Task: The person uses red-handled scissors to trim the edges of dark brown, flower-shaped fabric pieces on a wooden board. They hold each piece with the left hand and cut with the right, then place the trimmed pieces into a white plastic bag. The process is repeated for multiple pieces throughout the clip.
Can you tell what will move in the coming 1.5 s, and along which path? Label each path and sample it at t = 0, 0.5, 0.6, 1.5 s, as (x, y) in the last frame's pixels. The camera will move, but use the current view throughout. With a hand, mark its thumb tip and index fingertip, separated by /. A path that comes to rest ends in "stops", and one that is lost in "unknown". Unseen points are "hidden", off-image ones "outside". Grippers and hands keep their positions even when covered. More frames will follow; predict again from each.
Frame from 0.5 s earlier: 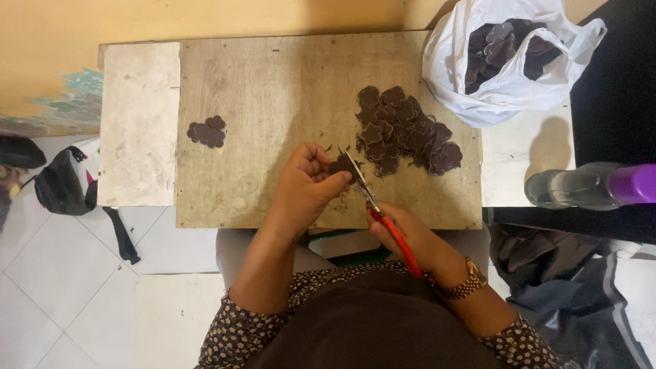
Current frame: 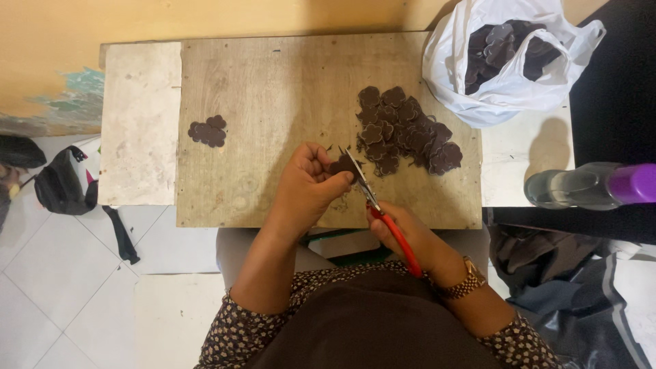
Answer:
red-handled scissors: (379, 213) (379, 215) (380, 215) (393, 200)
dark brown flower-shaped fabric piece: (344, 167) (346, 170) (347, 172) (369, 156)
left hand: (348, 174)/(331, 161) (350, 180)/(333, 166) (351, 181)/(335, 168) (358, 184)/(347, 152)
right hand: (372, 222)/(377, 232) (369, 230)/(375, 231) (371, 231)/(374, 230) (380, 207)/(379, 212)

